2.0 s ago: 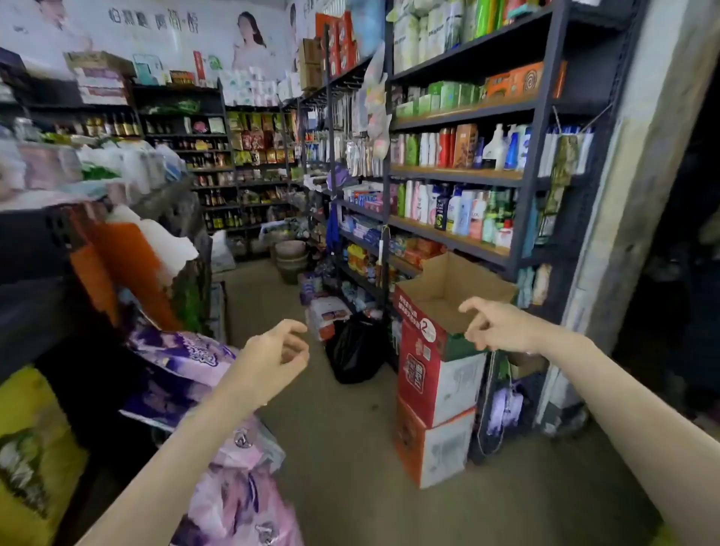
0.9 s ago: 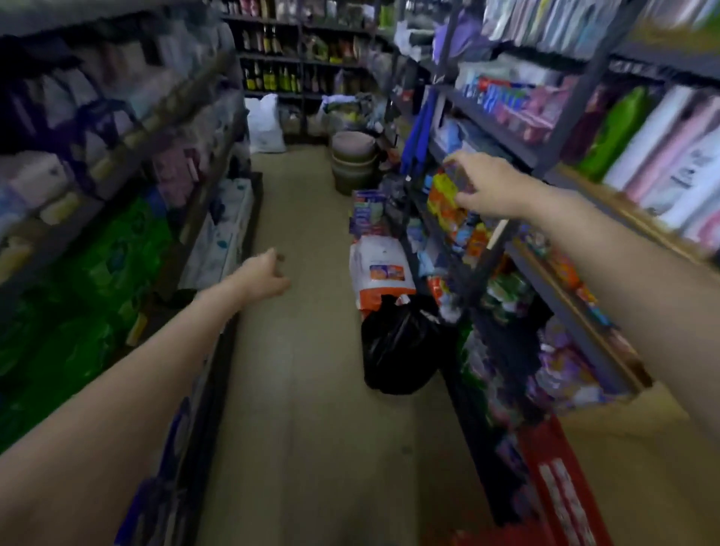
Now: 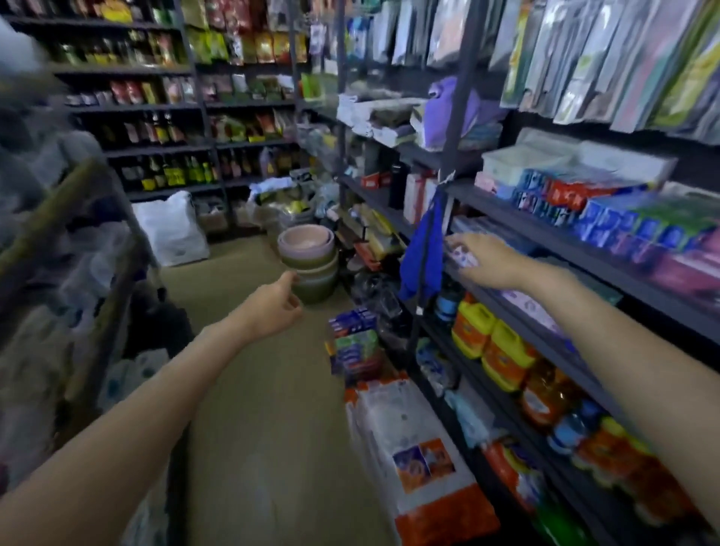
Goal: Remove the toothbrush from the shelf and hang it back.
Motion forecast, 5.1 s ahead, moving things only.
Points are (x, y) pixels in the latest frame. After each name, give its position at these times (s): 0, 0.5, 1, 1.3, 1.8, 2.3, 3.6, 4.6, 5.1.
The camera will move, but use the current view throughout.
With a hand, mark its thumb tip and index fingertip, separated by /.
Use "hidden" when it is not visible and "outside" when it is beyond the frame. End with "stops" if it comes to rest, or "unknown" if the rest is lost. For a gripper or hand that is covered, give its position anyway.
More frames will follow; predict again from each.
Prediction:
clear toothbrush case with green label: hidden (587, 57) (587, 57) (589, 51) (604, 37) (544, 80) (579, 54) (585, 65) (585, 65)
left hand: (303, 306)/(298, 276) (399, 180)/(408, 171) (462, 124)/(473, 107) (487, 117)/(500, 99) (531, 89)/(541, 78) (551, 84)/(556, 82) (583, 53)/(584, 21) (565, 98)/(577, 80) (597, 104)/(610, 86)
right hand: (455, 268)/(449, 244) (499, 179)/(511, 157) (524, 134)/(560, 118) (551, 101)/(583, 95) (580, 92)/(600, 71) (560, 113)/(574, 89) (583, 60)/(608, 31) (677, 81)/(711, 78) outside

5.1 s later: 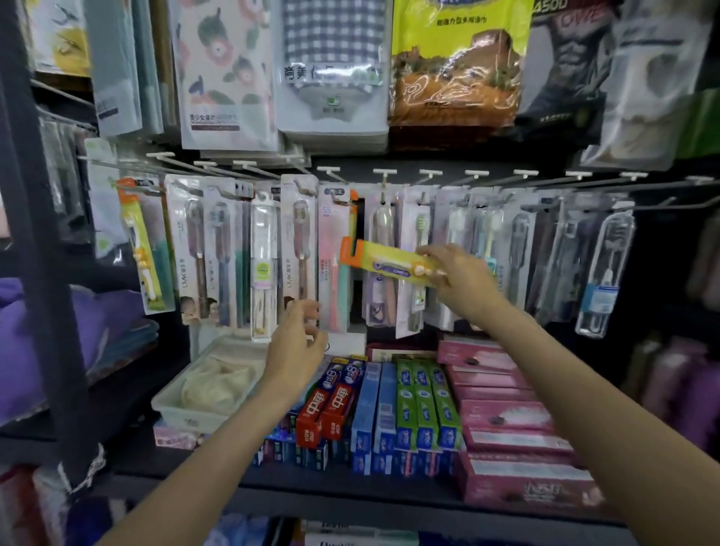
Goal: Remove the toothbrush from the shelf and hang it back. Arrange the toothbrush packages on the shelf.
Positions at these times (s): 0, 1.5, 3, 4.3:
yellow children's toothbrush pack: (394, 263) (156, 236) hidden hidden
left hand: (321, 325)/(321, 300) (118, 287)/(118, 264) (493, 346)/(492, 330) (633, 311)/(618, 288)
right hand: (435, 275)/(418, 247) (180, 267)/(189, 246) (608, 323)/(643, 310) (612, 341)/(612, 307)

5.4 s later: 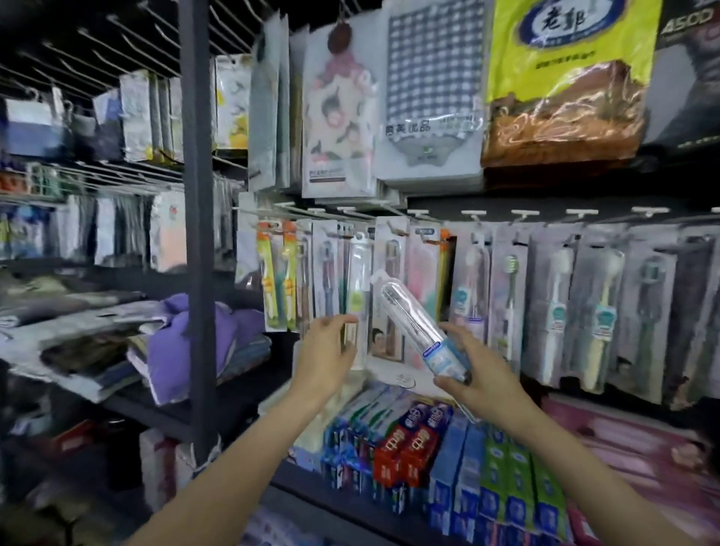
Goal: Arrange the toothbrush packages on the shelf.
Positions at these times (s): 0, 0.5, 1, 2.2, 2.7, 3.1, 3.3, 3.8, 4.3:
clear toothbrush case with green label: (358, 295) (363, 280) (351, 282) (321, 267) (319, 276) (327, 279) (333, 281) (351, 285) (351, 276)
clear toothbrush case with blue label: (425, 335) (400, 298) (392, 299) (399, 278) (404, 276) (373, 293) (366, 295) (366, 313) (366, 313)
left hand: (350, 341)/(357, 317) (366, 327)/(373, 298) (339, 324)/(357, 293) (283, 301)/(309, 285) (293, 306)/(309, 293) (307, 314)/(320, 300) (312, 318)/(326, 301) (347, 341)/(358, 311) (371, 340)/(383, 314)
right hand: (429, 373)/(433, 318) (428, 371)/(418, 320) (392, 339)/(403, 296) (405, 313)/(408, 264) (405, 299)/(405, 252) (364, 326)/(383, 276) (352, 339)/(378, 289) (410, 342)/(410, 321) (494, 330)/(530, 314)

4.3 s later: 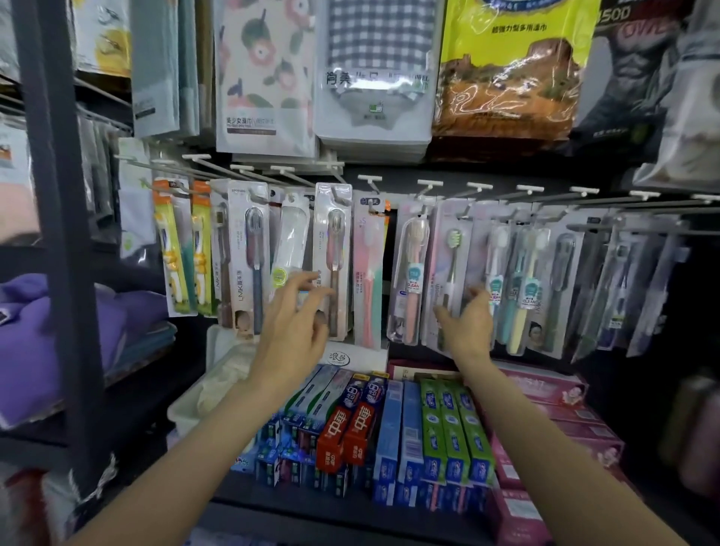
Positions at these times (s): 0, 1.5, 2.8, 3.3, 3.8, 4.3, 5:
clear toothbrush case with green label: (289, 250) (287, 280) stops
green-headed black toothbrush pack: (450, 276) (501, 293) (684, 361) (702, 309) (699, 296) (662, 281) (685, 296)
left hand: (316, 323)/(330, 293) (493, 337)/(488, 336) (522, 334)/(525, 326) (549, 338)/(550, 313) (539, 337)/(542, 310) (534, 338)/(547, 308) (530, 340)/(542, 309)
right hand: (438, 304)/(469, 287) (499, 306)/(501, 274) (688, 365)/(685, 360) (719, 317)/(717, 309) (708, 312)/(714, 308) (639, 306)/(672, 296) (648, 333)/(676, 296)

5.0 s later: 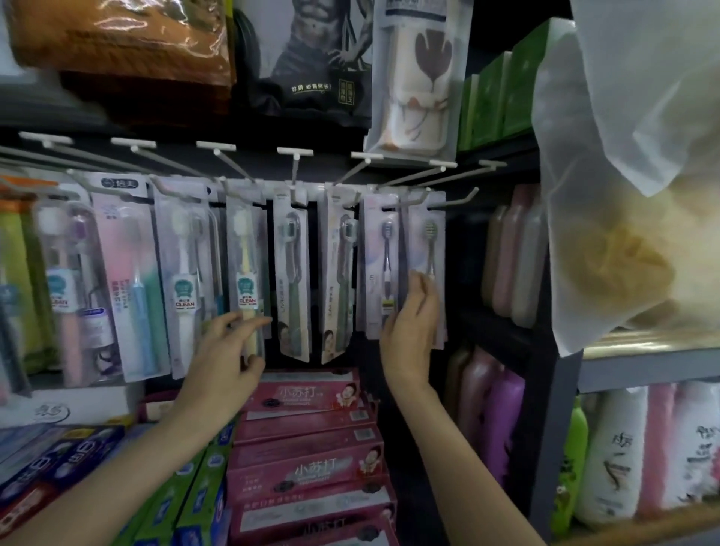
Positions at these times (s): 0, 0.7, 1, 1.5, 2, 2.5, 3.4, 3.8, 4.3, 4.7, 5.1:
purple toothbrush pack: (385, 265) (392, 257) (409, 257) (366, 255) (364, 274) stops
yellow toothbrush with teal label: (246, 284) (246, 284) (240, 287) (218, 282) (221, 285) (231, 287) (208, 287) (226, 261) (234, 288) stops
white toothbrush with teal label: (183, 289) (183, 289) (183, 289) (183, 289) (183, 289) (183, 289) (183, 289) (197, 285) (152, 281) (126, 274) (160, 282)
gray toothbrush in pale pink pack: hidden hidden hidden hidden hidden hidden hidden hidden (149, 347) (203, 286) (334, 337)
left hand: (255, 350)/(271, 309) (247, 351)/(261, 311) (252, 354)/(266, 312) (222, 358)/(219, 327) (222, 356)/(205, 319) (229, 373)/(228, 336) (160, 322)/(118, 308) (203, 306)/(167, 294) (153, 315)/(141, 299) (117, 308)/(106, 284) (166, 318)/(146, 313)
right hand: (398, 318)/(415, 274) (401, 314)/(419, 273) (435, 315)/(440, 276) (331, 310)/(355, 288) (339, 315)/(356, 296) (231, 310)/(262, 270) (208, 319)/(231, 287) (218, 313)/(208, 285) (160, 318)/(179, 317) (229, 301)/(223, 243) (350, 347)/(359, 344)

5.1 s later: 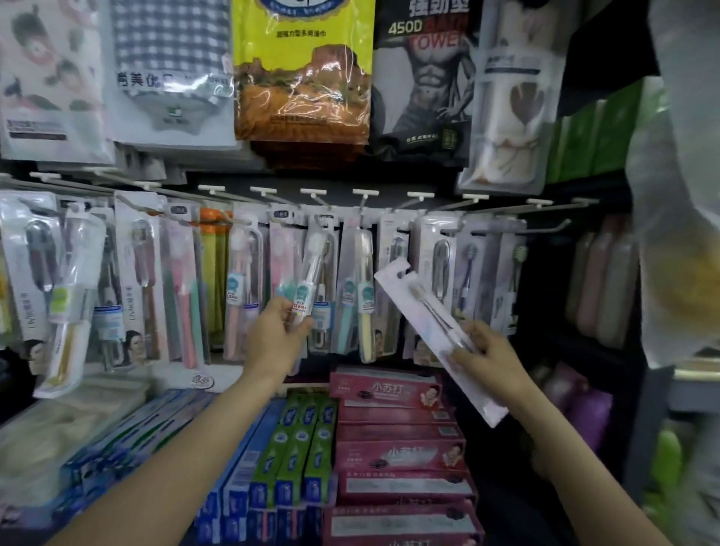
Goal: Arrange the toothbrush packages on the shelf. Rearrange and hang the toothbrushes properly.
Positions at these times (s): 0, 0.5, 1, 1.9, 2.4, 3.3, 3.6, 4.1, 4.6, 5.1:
yellow toothbrush with teal label: (366, 295) (366, 295) (366, 295) (366, 295) (366, 295) (366, 295) (335, 294) (347, 295) (341, 296) (349, 259)
white toothbrush with teal label: (307, 287) (326, 297) (322, 296) (279, 273) (283, 282) (294, 287) (297, 289) (299, 291) (323, 282) (323, 282)
gray toothbrush in pale pink pack: (441, 338) (495, 272) (493, 289) (467, 289) stops
clear toothbrush case with blue label: (322, 310) (322, 310) (322, 310) (316, 289) (300, 298) (310, 302) (306, 305) (308, 307) hidden hidden
gray-green toothbrush in white pack: (393, 250) (393, 250) (393, 250) (393, 250) (393, 250) (392, 282) (371, 280) (375, 282) (375, 289) (372, 277)
left hand: (309, 314)/(297, 309) (335, 314)/(317, 314) (329, 316)/(308, 313) (272, 306)/(260, 291) (286, 310)/(273, 305) (305, 331)/(282, 312) (301, 330)/(281, 313) (304, 330)/(281, 308) (319, 326)/(304, 298) (360, 313)/(337, 294)
right hand: (446, 349)/(454, 347) (502, 292)/(509, 285) (492, 306)/(498, 300) (306, 309)/(330, 292) (284, 340)/(289, 311) (376, 324)/(399, 308) (335, 320)/(338, 320) (350, 326)/(353, 328) (362, 327)/(354, 340) (370, 343)/(355, 330)

